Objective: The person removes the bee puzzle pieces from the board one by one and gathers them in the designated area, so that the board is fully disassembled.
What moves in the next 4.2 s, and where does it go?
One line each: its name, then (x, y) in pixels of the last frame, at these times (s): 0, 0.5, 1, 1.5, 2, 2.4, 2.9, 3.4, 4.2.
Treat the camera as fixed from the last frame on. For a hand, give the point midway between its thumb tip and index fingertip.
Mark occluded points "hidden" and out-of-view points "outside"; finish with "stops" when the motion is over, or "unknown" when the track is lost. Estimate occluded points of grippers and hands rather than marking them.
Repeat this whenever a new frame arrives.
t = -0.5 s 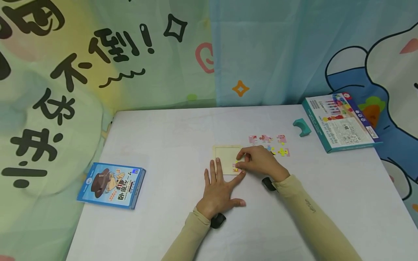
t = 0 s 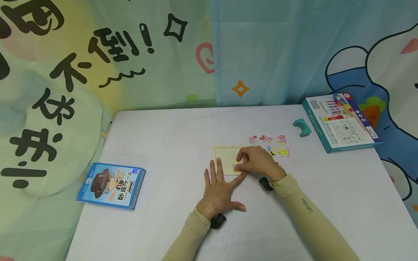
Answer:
pink and yellow puzzle piece: (236, 167) (236, 166) (237, 163) (260, 157) (283, 159) (290, 164) (289, 166) (289, 167) hidden
right hand: (241, 164) (240, 164) (241, 160) (265, 156) (288, 157) (294, 162) stops

